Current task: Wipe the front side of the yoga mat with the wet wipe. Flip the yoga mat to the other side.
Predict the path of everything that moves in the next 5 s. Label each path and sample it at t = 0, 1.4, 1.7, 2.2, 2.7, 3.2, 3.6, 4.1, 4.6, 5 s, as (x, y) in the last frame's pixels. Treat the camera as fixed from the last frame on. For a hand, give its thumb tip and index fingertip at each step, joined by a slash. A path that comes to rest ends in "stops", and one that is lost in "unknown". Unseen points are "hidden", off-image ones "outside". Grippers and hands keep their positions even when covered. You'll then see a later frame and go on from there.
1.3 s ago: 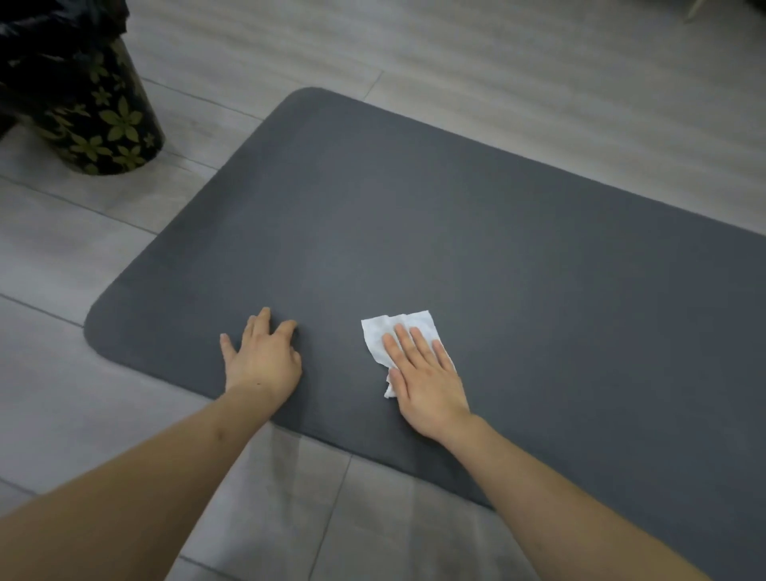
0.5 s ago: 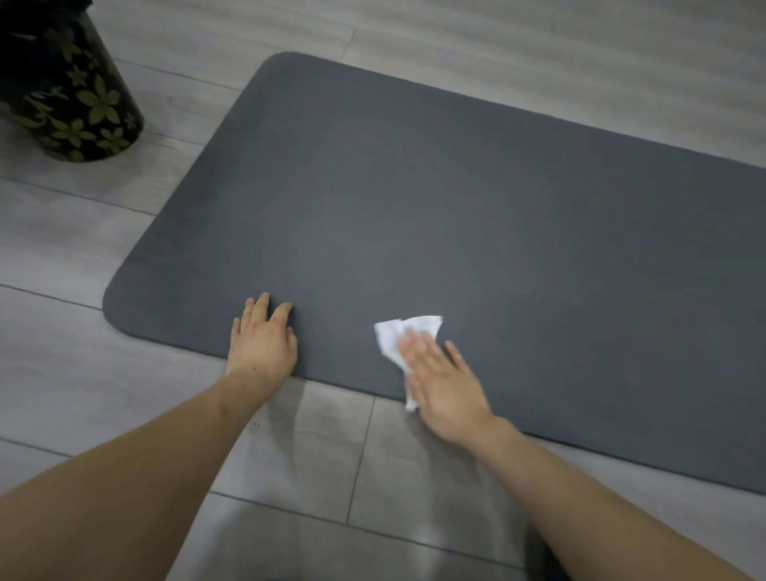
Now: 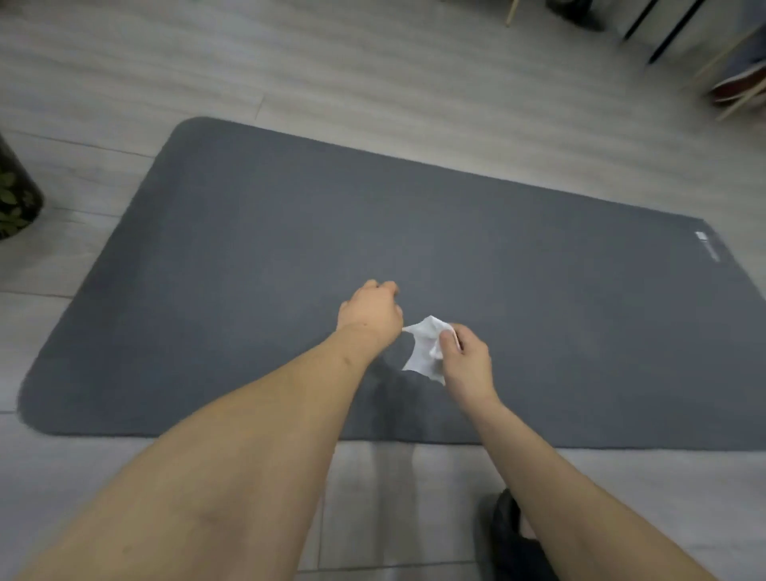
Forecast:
white wet wipe: (429, 347) outside outside outside outside stops
left hand: (388, 302)/(392, 290) outside outside outside outside outside outside (555, 274)/(544, 255) (336, 345)/(329, 334) (268, 434)/(268, 392)
right hand: (449, 339)/(435, 340) outside outside outside outside outside outside (646, 312)/(637, 304) (412, 350)/(409, 346) (323, 430)/(330, 406)

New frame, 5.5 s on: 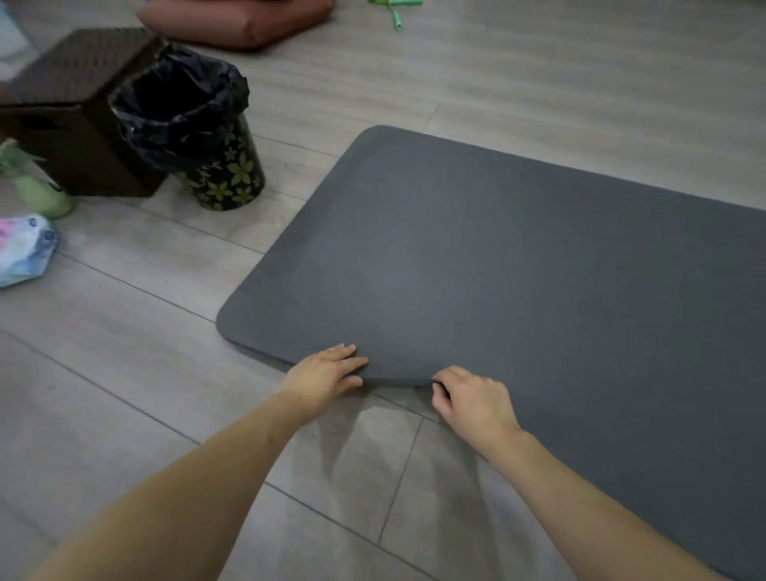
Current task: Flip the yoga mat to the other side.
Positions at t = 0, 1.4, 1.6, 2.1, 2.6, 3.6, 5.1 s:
gray yoga mat: (563, 305) outside outside outside outside outside outside

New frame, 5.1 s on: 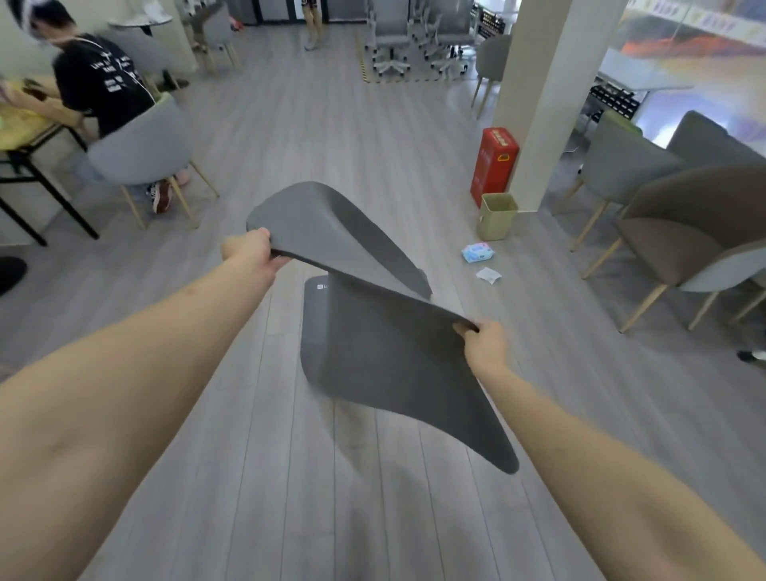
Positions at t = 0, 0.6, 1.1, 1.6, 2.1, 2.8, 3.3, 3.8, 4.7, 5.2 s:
gray yoga mat: (383, 329) (347, 252) (359, 315) (365, 330) (324, 374) (345, 404) (345, 416) (352, 425) stops
left hand: (271, 239)/(262, 234) (227, 315)/(211, 304) (301, 379)/(269, 369) (281, 352)/(290, 351) (223, 440)/(225, 438) (230, 540)/(245, 532) (232, 552)/(251, 541) outside/(297, 577) (384, 554)/(376, 550) (467, 446)/(454, 445)
right hand: (462, 331)/(452, 332) (437, 203)/(420, 179) (458, 300)/(439, 286) (476, 350)/(457, 343) (447, 410)/(438, 407) (443, 471)/(437, 473) (437, 493)/(426, 491) (458, 521)/(449, 521) (480, 513)/(480, 518) (517, 423)/(513, 424)

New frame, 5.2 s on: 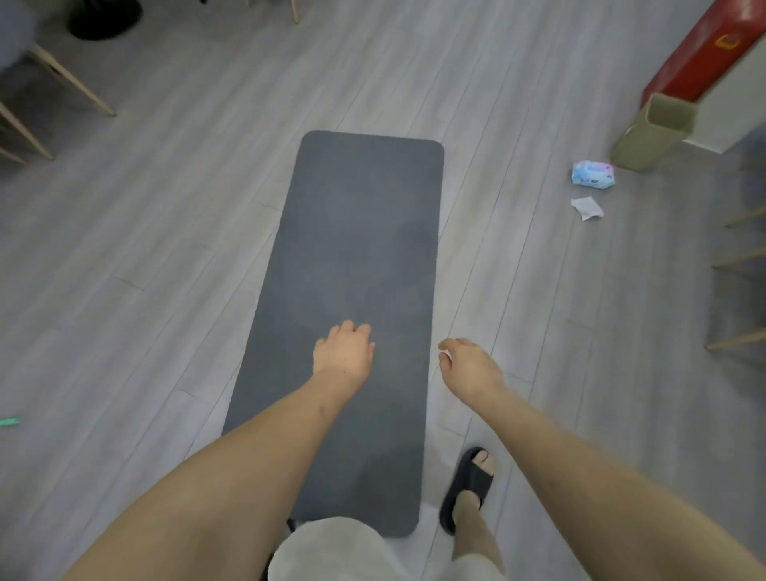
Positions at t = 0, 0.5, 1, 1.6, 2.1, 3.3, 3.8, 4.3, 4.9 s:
gray yoga mat: (349, 287) (349, 287) (349, 287) (349, 287) (349, 287) (378, 262) (424, 243) (457, 235) (467, 233)
left hand: (370, 340)/(363, 334) (512, 245)/(496, 241) (476, 146)/(467, 151) (459, 135)/(450, 142) (455, 207)/(454, 211) (434, 238)/(436, 234) (470, 233)/(476, 226) (497, 236)/(500, 236) (501, 238)/(504, 237)
right hand: (447, 351)/(445, 351) (580, 253)/(571, 252) (546, 138)/(538, 142) (496, 106)/(489, 112) (473, 179)/(472, 182) (441, 191)/(438, 191) (486, 188)/(484, 188) (522, 196)/(517, 196) (524, 192)/(515, 193)

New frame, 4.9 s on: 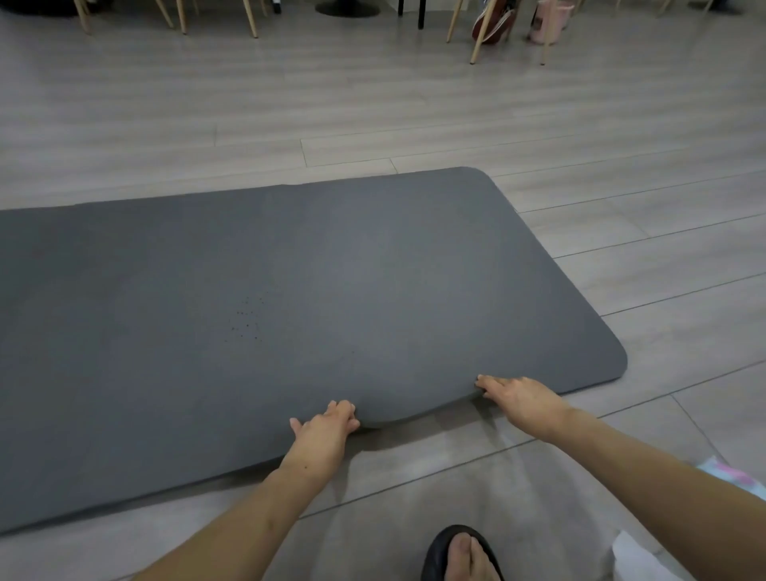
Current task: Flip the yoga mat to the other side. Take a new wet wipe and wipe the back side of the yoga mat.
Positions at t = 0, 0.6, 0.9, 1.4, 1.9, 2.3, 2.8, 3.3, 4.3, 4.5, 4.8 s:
gray yoga mat: (233, 311) (247, 330) (255, 338) (255, 347) (529, 342) stops
blue and pink wet wipe pack: (736, 478) (736, 478) (736, 478) (736, 478) (736, 478) (736, 478) outside outside outside outside outside
left hand: (341, 422)/(346, 424) (350, 445)/(370, 428) (378, 463)/(373, 457) (392, 484)/(386, 474) (410, 459)/(397, 450) (463, 437)/(465, 423) (582, 445)/(578, 437) (755, 519)/(737, 492) (749, 525)/(748, 493) (747, 523)/(744, 491) (757, 524)/(748, 493)
right hand: (500, 390)/(482, 375) (523, 411)/(504, 394) (535, 444)/(527, 441) (518, 456)/(526, 446) (509, 450)/(516, 440) (588, 472)/(588, 463) (727, 515)/(716, 500) (762, 537)/outside outside outside/(763, 513) outside

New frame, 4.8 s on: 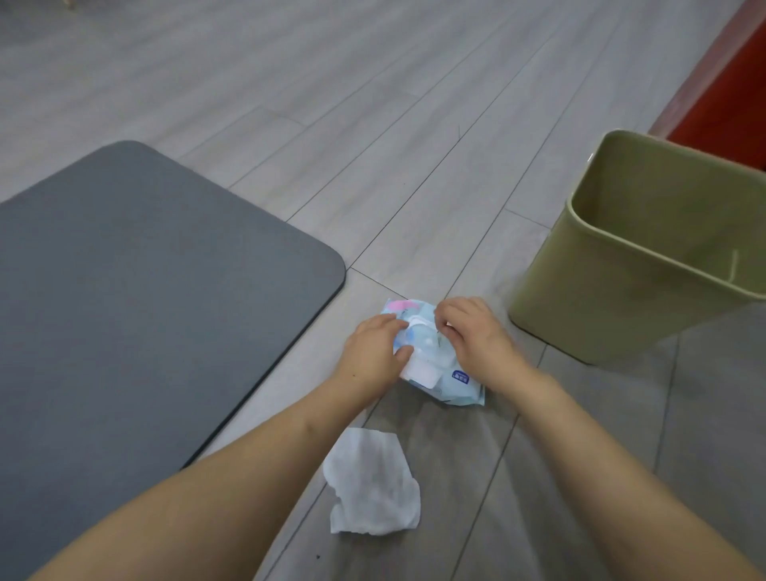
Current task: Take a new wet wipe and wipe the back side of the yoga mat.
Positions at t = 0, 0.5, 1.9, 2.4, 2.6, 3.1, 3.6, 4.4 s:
white wet wipe: hidden hidden (467, 325) (503, 362) (501, 380) (500, 401) (505, 409) (439, 340)
left hand: (408, 344)/(403, 320) (411, 351)/(409, 324) (395, 343)/(407, 316) (396, 336)/(408, 316) (397, 333)/(410, 316) (392, 355)/(404, 334) (419, 315)/(423, 311) (424, 328)/(429, 311)
right hand: (449, 329)/(443, 333) (436, 338)/(432, 337) (480, 233)/(473, 239) (493, 260)/(486, 266) (479, 289)/(463, 294) (463, 330)/(425, 322) (474, 333)/(439, 321) (431, 243)/(421, 231)

